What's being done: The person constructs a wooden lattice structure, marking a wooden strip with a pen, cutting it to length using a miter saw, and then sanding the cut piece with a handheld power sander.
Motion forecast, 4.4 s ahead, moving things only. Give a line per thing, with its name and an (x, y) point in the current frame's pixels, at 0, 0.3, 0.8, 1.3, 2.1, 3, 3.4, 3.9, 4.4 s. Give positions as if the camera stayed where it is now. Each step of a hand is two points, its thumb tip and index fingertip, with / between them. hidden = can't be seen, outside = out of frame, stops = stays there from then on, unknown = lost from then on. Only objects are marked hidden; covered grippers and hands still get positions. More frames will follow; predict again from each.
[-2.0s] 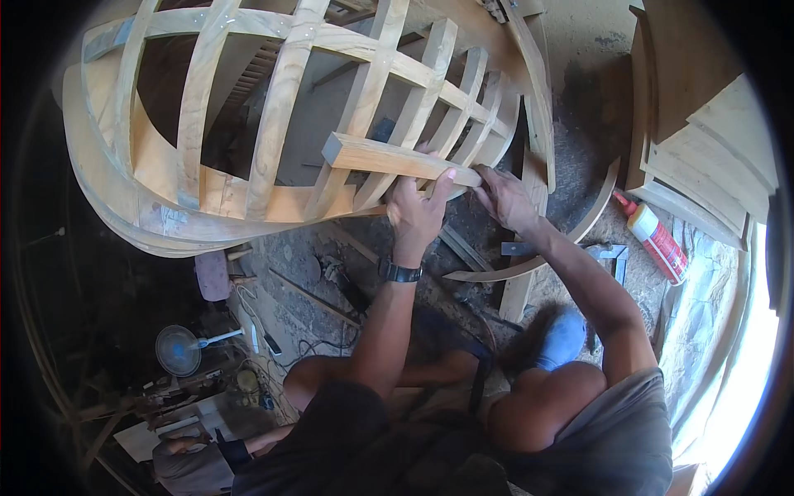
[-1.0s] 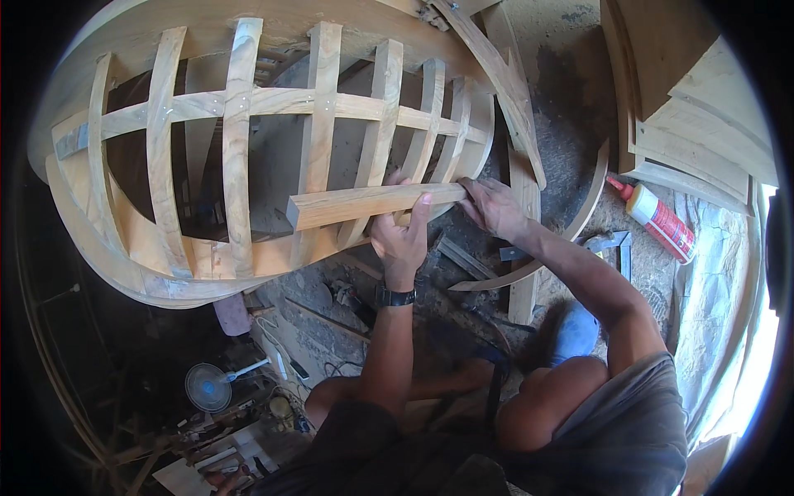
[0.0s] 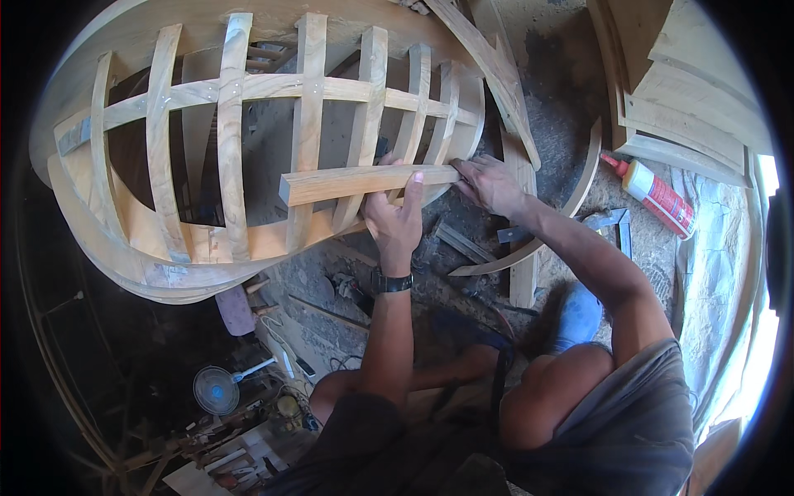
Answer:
short wooden strip: (370, 179) (375, 181) (389, 177) (384, 185) (376, 198) (368, 174) (371, 163) stops
right hand: (458, 183)/(456, 166) (454, 184)/(452, 167) (459, 185)/(457, 168) (458, 188)/(453, 169) (457, 194)/(450, 174) (473, 176)/(472, 175) (475, 172)/(475, 176) (474, 174)/(477, 181) (465, 168)/(462, 175)

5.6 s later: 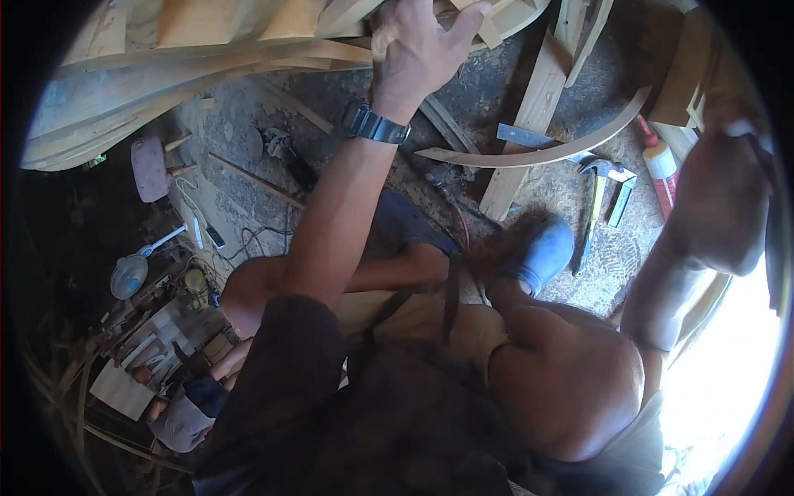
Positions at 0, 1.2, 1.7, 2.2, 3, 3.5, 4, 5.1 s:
short wooden strip: (484, 27) outside outside outside outside outside outside outside
black pen: hidden (490, 150) (571, 77) (663, 163) (514, 92) (542, 103) (548, 99) (494, 67)
left hand: (480, 11)/outside (443, 7)/outside (448, 8)/outside (479, 1)/outside outside outside outside outside
right hand: (675, 149)/(672, 117) (489, 146)/(477, 139) (569, 66)/(532, 68) (714, 112)/(630, 119) (514, 74)/(502, 59) (541, 91)/(526, 76) (571, 108)/(538, 92) (496, 52)/(477, 34)

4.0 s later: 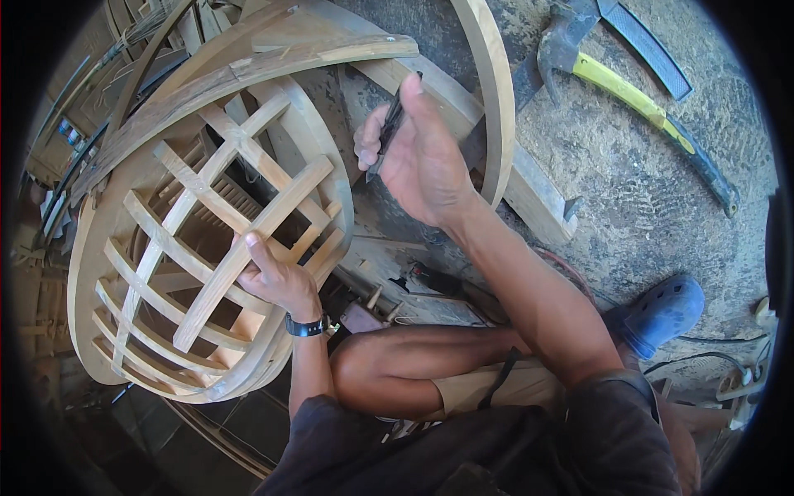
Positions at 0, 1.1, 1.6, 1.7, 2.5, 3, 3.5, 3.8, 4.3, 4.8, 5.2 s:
black pen: (391, 126) (382, 133) (386, 151) (386, 150) (388, 151) (388, 150) (389, 153) (390, 151) (391, 148) (393, 157) (392, 150)
left hand: (251, 237)/(250, 232) (232, 256)/(228, 246) (233, 260)/(231, 249) (233, 259)/(230, 248) (239, 253)/(233, 243) stops
right hand: (424, 77)/(374, 143) (346, 147)/(332, 151) (344, 159)/(335, 154) (344, 160)/(336, 154) (344, 160)/(337, 160) (343, 165)/(340, 158) (343, 164)/(340, 161) (343, 161)/(339, 158) (342, 155)/(338, 156) (349, 167)/(345, 166) (346, 162)/(342, 162)

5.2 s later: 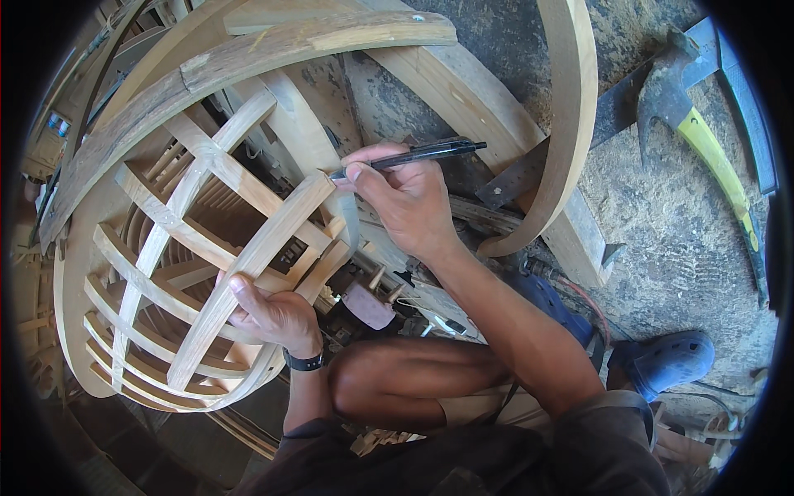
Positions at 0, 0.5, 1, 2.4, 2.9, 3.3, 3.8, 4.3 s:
short wooden strip: (244, 273) (243, 273) (243, 274) (233, 270) (208, 245) (246, 201) (319, 362) (405, 406)
black pen: (408, 157) (409, 155) (413, 164) (438, 204) (283, 150) (443, 473) (379, 353) (367, 328)
left hand: (229, 282)/(225, 262) (231, 282)/(226, 263) (232, 281)/(226, 260) (251, 244)/(242, 227) (236, 247)/(243, 221) (265, 202)/(265, 177) (325, 371)/(304, 348) (406, 418)/(405, 408)
right hand: (350, 172)/(346, 170) (355, 171)/(349, 165) (357, 181)/(352, 175) (398, 229)/(403, 228) (342, 229)/(390, 185) (439, 447)/(519, 431) (444, 352)/(458, 338) (382, 340)/(385, 333)

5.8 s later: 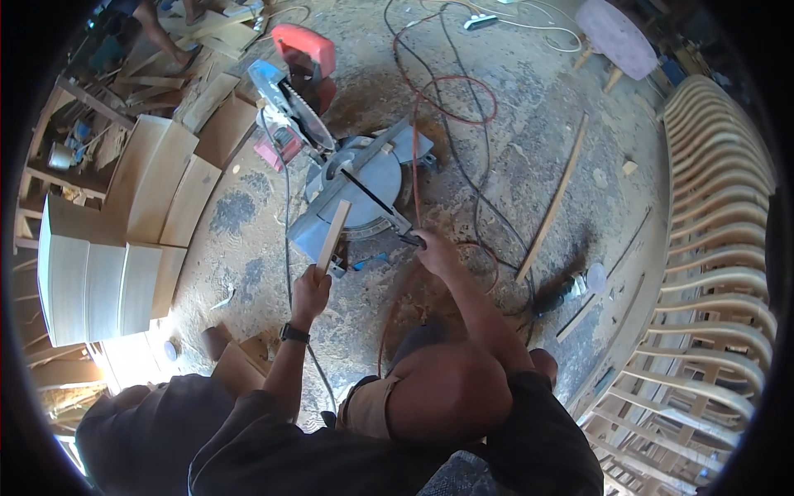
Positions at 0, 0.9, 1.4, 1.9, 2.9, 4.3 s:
short wooden strip: (331, 239) (314, 225) (316, 228) (314, 226) (321, 224) (321, 229)
black pen: (413, 239) (413, 180) (534, 214) (615, 244) hidden (375, 27)
red air hose: (417, 186) (417, 186) (462, 151) (596, 259) (422, 196) (382, 234)
left hand: (329, 274)/(320, 275) (307, 242)/(286, 242) (305, 246)/(285, 246) (304, 241)/(292, 243) (311, 244)/(294, 241) (313, 247)/(297, 248)
right hand: (418, 245)/(414, 228) (421, 181)/(414, 166) (458, 162)/(461, 160) (606, 242)/(609, 243) (429, 228)/(430, 197) (346, 34)/(361, 39)

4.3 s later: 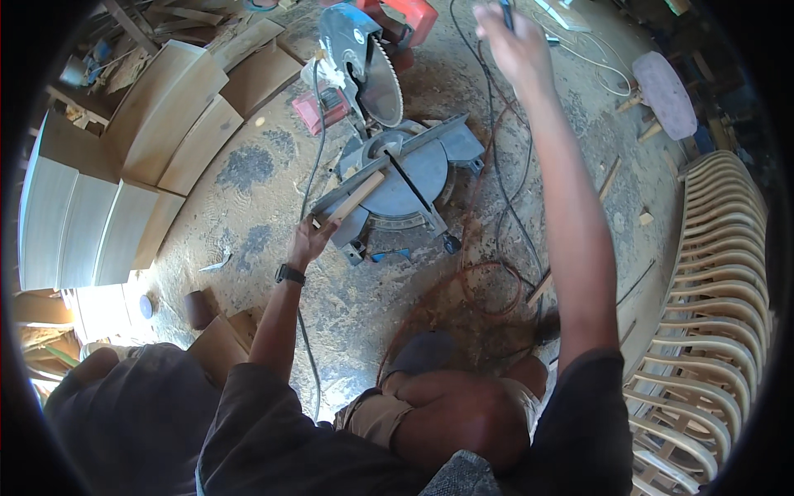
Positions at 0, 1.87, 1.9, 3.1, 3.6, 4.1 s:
short wooden strip: (350, 203) (373, 190) stops
black pen: (506, 15) (530, 92) (530, 95) (525, 77) (532, 96) (536, 103)
miter saw with red handle: (385, 136) (419, 143) (419, 144) (417, 143) (420, 149) (422, 152)
left hand: (339, 221)/(316, 217) (354, 209)/(341, 223) stops
right hand: (478, 9)/(481, 20) (485, 91)/(491, 67) (487, 95)/(494, 70) (479, 82)/(488, 65) (486, 96)/(497, 79) (490, 103)/(502, 84)

